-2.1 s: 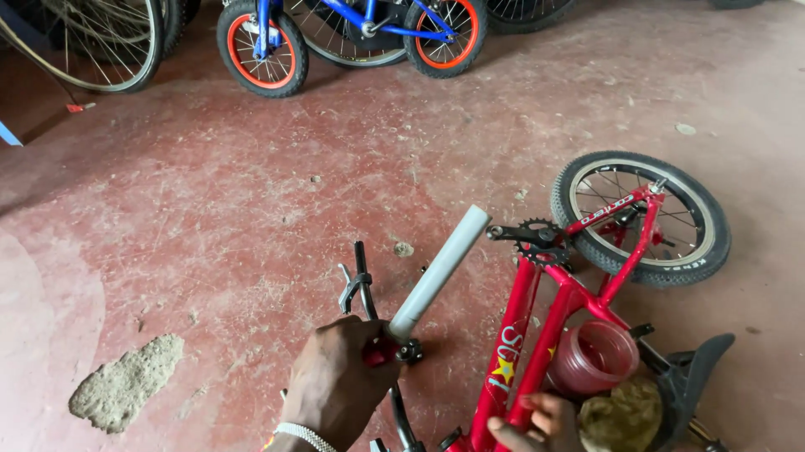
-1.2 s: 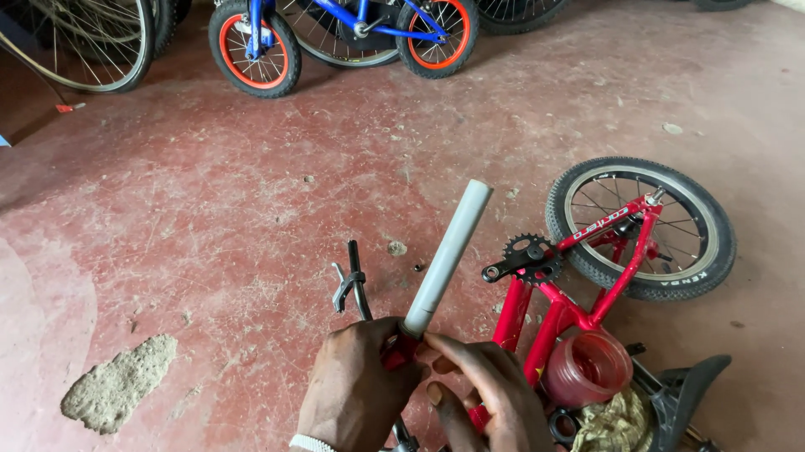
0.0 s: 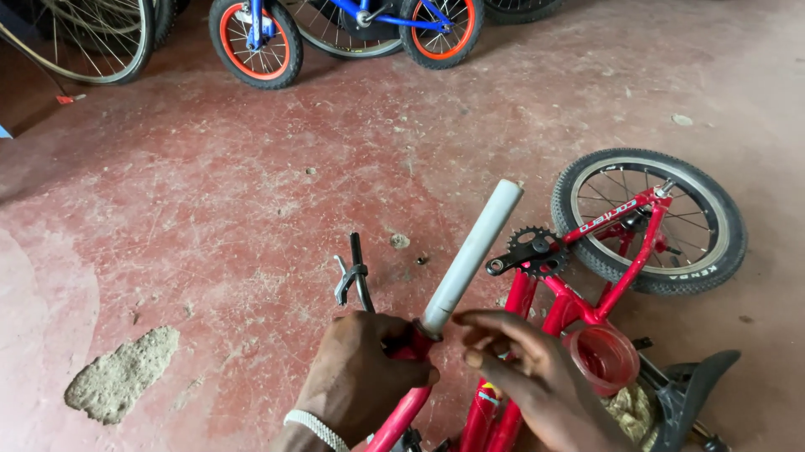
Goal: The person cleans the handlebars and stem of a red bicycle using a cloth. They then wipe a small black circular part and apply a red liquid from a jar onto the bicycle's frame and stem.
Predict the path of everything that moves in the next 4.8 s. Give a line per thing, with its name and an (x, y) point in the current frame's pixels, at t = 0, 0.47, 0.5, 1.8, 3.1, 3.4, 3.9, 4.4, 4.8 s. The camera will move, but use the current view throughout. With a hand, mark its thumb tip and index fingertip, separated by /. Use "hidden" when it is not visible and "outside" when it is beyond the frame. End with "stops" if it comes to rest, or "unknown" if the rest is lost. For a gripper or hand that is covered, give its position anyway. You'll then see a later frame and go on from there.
red bicycle fork with grey steerer tube: (424, 335) (446, 364) (446, 364) (440, 336) (430, 330) (423, 332) (402, 326) (401, 308) (381, 317)
red bicycle frame with rear wheel and saddle: (570, 299) (570, 299) (570, 299) (570, 299) (570, 299) (570, 299) (570, 299) (574, 274) (607, 236)
left hand: (431, 373)/(427, 359) (447, 412)/(449, 386) (447, 412)/(450, 386) (467, 374)/(457, 357) (444, 367)/(442, 352) (431, 370)/(434, 353) (416, 359)/(419, 347) (417, 339)/(415, 323) (358, 335)/(387, 324)
right hand: (468, 356)/(454, 322) (455, 385)/(447, 339) (455, 385)/(446, 337) (471, 370)/(461, 324) (582, 372)/(599, 339) (584, 373)/(596, 364) (547, 404)/(556, 418) (496, 375)/(512, 374) (567, 328)/(539, 324)

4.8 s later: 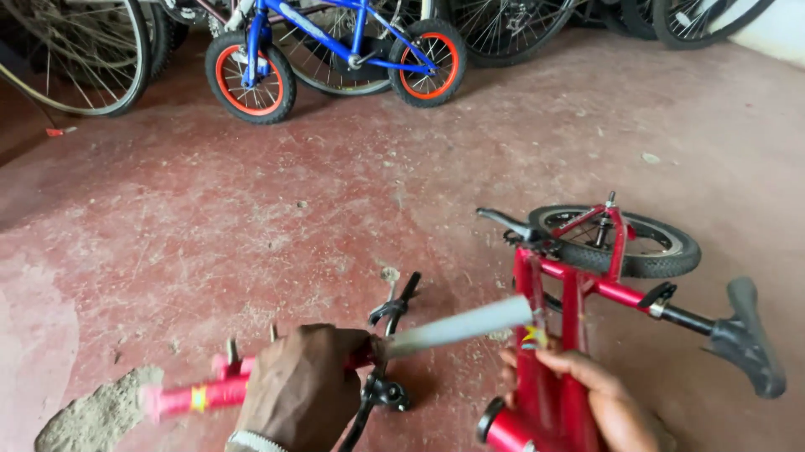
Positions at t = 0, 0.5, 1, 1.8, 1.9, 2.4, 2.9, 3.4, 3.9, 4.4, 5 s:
red bicycle fork with grey steerer tube: (371, 352) (365, 358) (372, 368) (401, 337) (399, 341) (368, 352) (398, 333) (402, 329) (380, 330) (367, 321) (371, 318)
red bicycle frame with rear wheel and saddle: (572, 282) (599, 290) (597, 292) (587, 303) (587, 302) (583, 306) (575, 303) (575, 304) (565, 300) (551, 299) (551, 300)
left hand: (349, 370)/(377, 358) (338, 374)/(371, 363) (366, 371)/(358, 314) (402, 315)/(403, 311) (398, 315)/(397, 321) (371, 325)/(362, 341) (414, 328)/(398, 352) (422, 332)/(413, 340) (397, 329)/(394, 335) (379, 321)/(379, 331) (388, 319)/(381, 339)
right hand: (548, 358)/(522, 355) (574, 342)/(540, 350) (574, 362)/(537, 366) (557, 377)/(547, 366) (551, 382)/(536, 375) (554, 365)/(532, 365) (533, 352)/(511, 358) (534, 353)/(515, 359) (508, 347)/(491, 359) (479, 333)/(466, 347) (484, 337)/(469, 351)

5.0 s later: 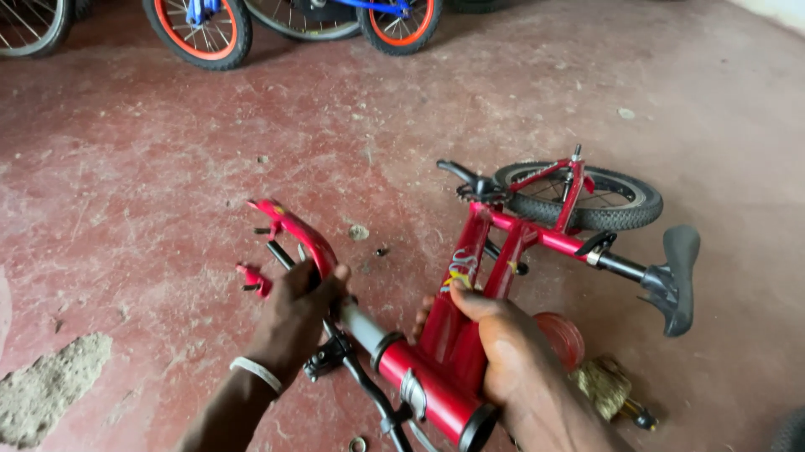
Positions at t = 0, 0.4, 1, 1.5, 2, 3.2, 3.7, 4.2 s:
red bicycle fork with grey steerer tube: (327, 266) (319, 273) (331, 311) (327, 325) (382, 244) (406, 273) (430, 291) (423, 308)
red bicycle frame with rear wheel and saddle: (516, 241) (512, 241) (510, 224) (485, 177) (468, 117) (476, 137) (492, 138) (487, 144)
left hand: (345, 266)/(339, 288) (336, 275)/(337, 287) (357, 307)/(351, 317) (362, 289)/(361, 298) (361, 188)/(371, 196) (387, 230)/(385, 233) (427, 259)/(414, 265) (409, 270)/(412, 279)
right hand: (448, 283)/(432, 298) (438, 284)/(426, 299) (452, 291)/(434, 295) (411, 243)/(420, 234) (403, 114)/(407, 158) unknown

